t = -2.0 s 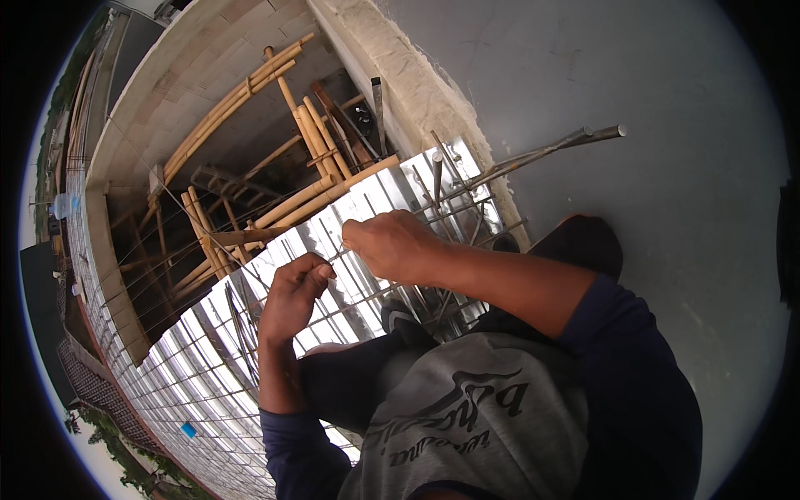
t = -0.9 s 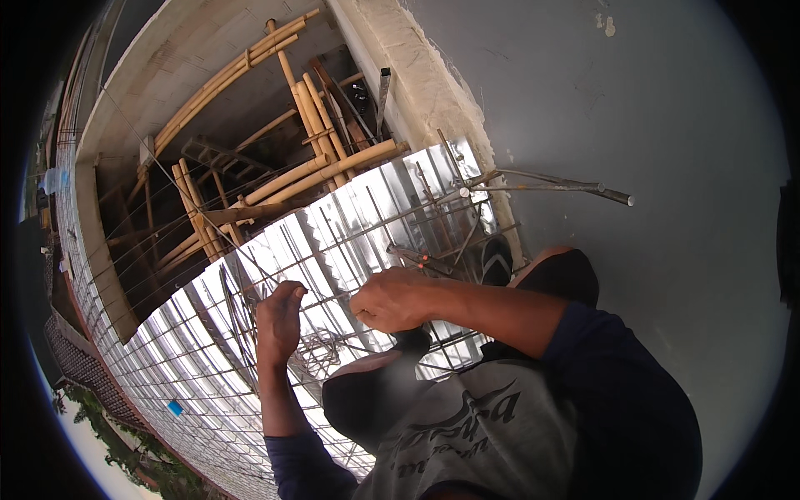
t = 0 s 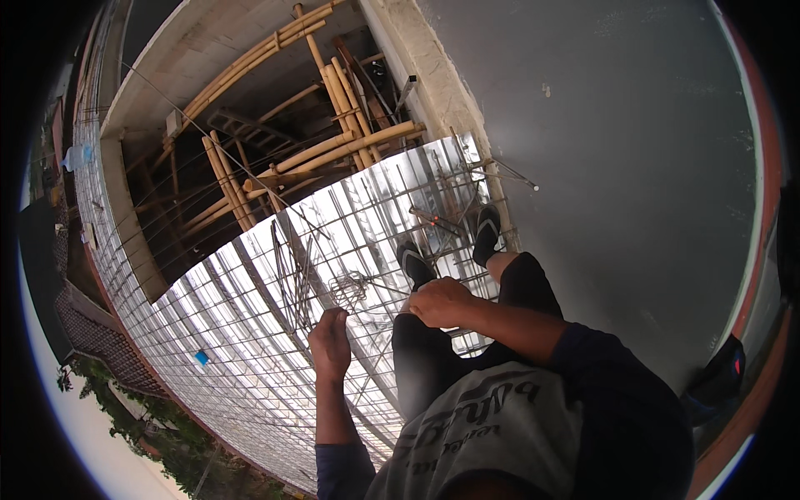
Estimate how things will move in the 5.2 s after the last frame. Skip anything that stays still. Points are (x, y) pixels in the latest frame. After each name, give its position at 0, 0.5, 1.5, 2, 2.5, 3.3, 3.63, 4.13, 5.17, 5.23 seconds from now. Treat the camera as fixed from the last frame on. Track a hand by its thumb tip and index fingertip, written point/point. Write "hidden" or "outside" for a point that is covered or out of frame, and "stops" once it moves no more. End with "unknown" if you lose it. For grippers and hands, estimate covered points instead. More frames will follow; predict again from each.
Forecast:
long thin metal wire: (349, 309) (347, 363) (359, 343) (336, 326) (362, 355) (334, 364) (392, 380) (451, 392) (540, 413) (529, 407)
left hand: (340, 316)/(342, 315) (340, 366)/(341, 368) (345, 349)/(345, 346) (334, 331)/(332, 327) (353, 351)/(351, 344) (321, 358)/(322, 351) (303, 338)/(307, 332) (365, 342)/(361, 331) (489, 400)/(474, 393) (493, 392)/(476, 378)
right hand: (419, 312)/(423, 311) (432, 355)/(440, 346) (467, 310)/(469, 306) (464, 334)/(469, 331) (550, 343)/(547, 341) (550, 368)/(551, 362) (530, 429)/(522, 427) (552, 437)/(540, 436) (523, 438)/(531, 424) (516, 429)/(520, 423)

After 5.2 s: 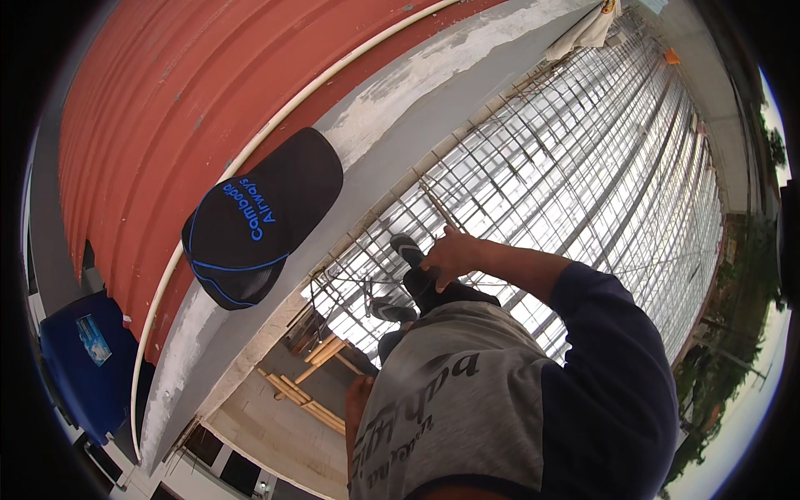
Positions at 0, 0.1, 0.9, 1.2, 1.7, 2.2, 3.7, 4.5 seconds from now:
long thin metal wire: (419, 270) (411, 290) (435, 271) (417, 269) (438, 265) (435, 289) (379, 336) (367, 384)
left hand: (371, 379)/(375, 381) (369, 372)/(370, 376) (341, 400)/(343, 405) (341, 401)/(343, 402) (337, 400)/(338, 400) (338, 409)/(340, 407) (337, 398)/(339, 398) (340, 404)/(341, 405)
right hand: (441, 288)/(434, 272) (430, 303)/(429, 292) (450, 290)/(453, 284) (429, 293)/(432, 292) (445, 279)/(456, 278) (438, 288)/(449, 287) (392, 347)/(392, 340) (405, 349)/(409, 350)

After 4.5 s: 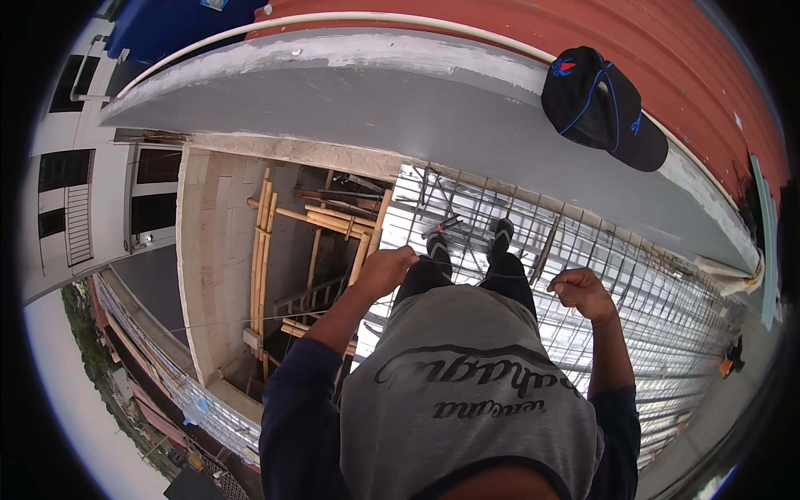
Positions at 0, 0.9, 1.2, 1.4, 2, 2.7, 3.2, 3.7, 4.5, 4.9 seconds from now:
long thin metal wire: (481, 275) (547, 289) (577, 342) (578, 348) (585, 334) (583, 324) (583, 321) (582, 322) (577, 318) (561, 308)
left hand: (421, 261)/(414, 263) (419, 230)/(408, 228) (433, 211)/(412, 205) (425, 210)/(421, 206) (429, 156)/(427, 155) (431, 151)/(428, 148) (428, 154)/(427, 151) (427, 166)/(426, 163) (433, 164)/(434, 160) (421, 160)/(424, 158)
right hand: (557, 286)/(550, 290) (589, 302)/(589, 309) (593, 352)/(591, 355) (592, 361)/(589, 364) (591, 357)/(589, 361) (586, 347)/(585, 352) (586, 343)/(584, 348) (586, 342)/(585, 347) (581, 338)/(580, 344) (573, 335)/(571, 338)

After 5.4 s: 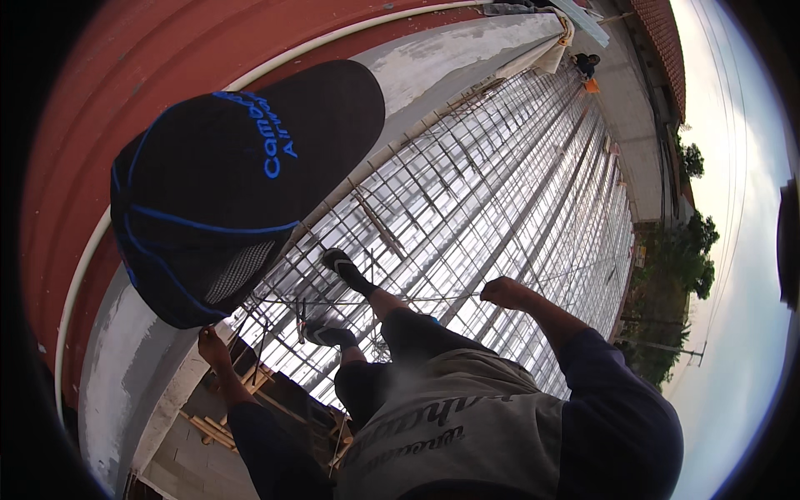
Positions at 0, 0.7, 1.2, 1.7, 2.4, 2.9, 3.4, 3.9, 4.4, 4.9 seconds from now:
long thin metal wire: (444, 297) (453, 312) (359, 402) (352, 445) (358, 435) (375, 445) (507, 422) (587, 389) (607, 416) (602, 424)
left hand: (208, 329)/(205, 328) (219, 327)/(207, 333) (357, 415)/(359, 406) (418, 412)/(420, 401) (482, 363)/(479, 353) (524, 335)/(519, 329) (580, 344)/(574, 341) (595, 357)/(591, 353) (623, 382)/(621, 381) (615, 404)/(614, 403)
right hand: (482, 299)/(480, 299) (470, 293)/(474, 292) (351, 383)/(330, 367) (359, 59)/(362, 49) (260, 146)/(256, 130) (311, 187)/(297, 172) (514, 373)/(506, 386) (583, 412)/(580, 412) (590, 448)/(588, 451) (586, 449)/(583, 452)

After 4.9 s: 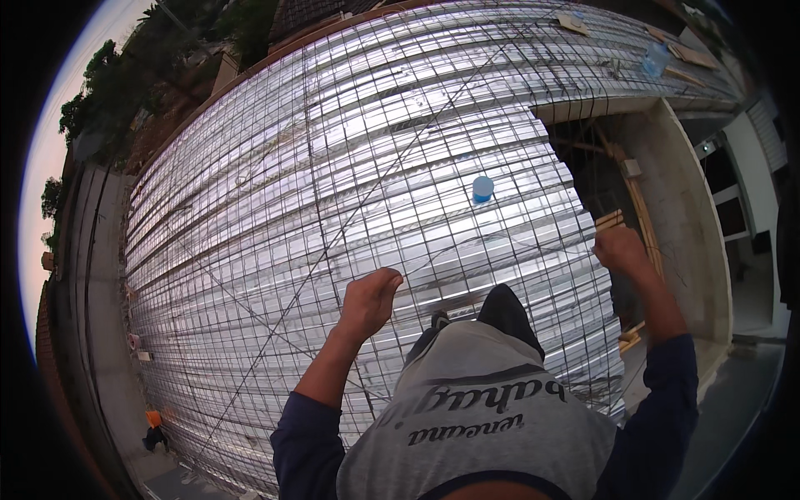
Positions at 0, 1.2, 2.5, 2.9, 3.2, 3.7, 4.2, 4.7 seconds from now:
long thin metal wire: (488, 237) outside outside outside outside outside outside (557, 10)
left hand: (399, 280)/(397, 278) (371, 23)/(372, 27) outside outside outside outside outside outside
right hand: (598, 248)/(603, 248) outside outside outside outside outside (590, 12)/(588, 15) (590, 50)/(586, 52)

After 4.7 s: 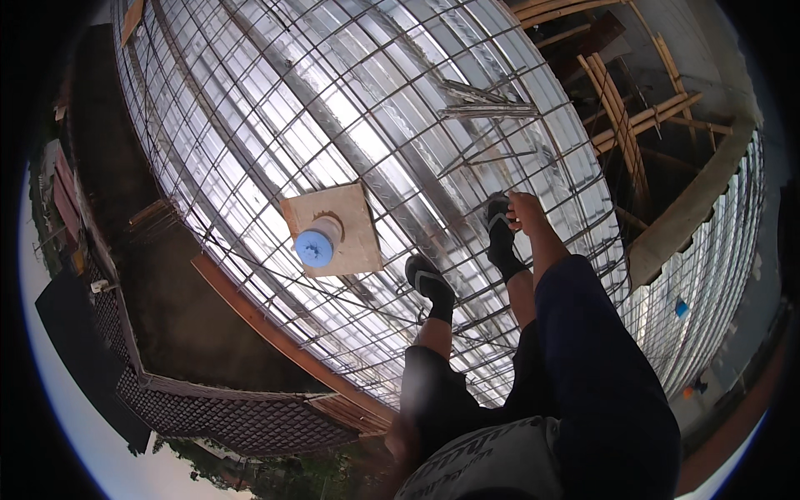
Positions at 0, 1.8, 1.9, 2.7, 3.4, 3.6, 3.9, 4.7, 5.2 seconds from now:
long thin metal wire: (419, 335) hidden hidden hidden (500, 394) (638, 418) (615, 425) (677, 420) (681, 406)
bunch of short rebar pieces: (485, 157) (465, 161) (474, 159) (631, 321) (443, 457) (445, 457) (503, 459) (618, 456) (657, 448)
left hand: (408, 416)/(405, 419) (412, 420)/(410, 421) (409, 412)/(407, 413) (367, 395)/(364, 386) (479, 407)/(466, 403) (633, 429)/(624, 423) (616, 431)/(612, 424) (676, 423)/(675, 419) (681, 408)/(678, 406)
right hand: (508, 192)/(508, 199) (467, 150)/(468, 159) (477, 146)/(479, 154) (619, 343)/(617, 347) (426, 460)/(422, 458) (429, 458)/(426, 456) (493, 460)/(486, 462) (557, 458)/(554, 457) (652, 451)/(648, 452)

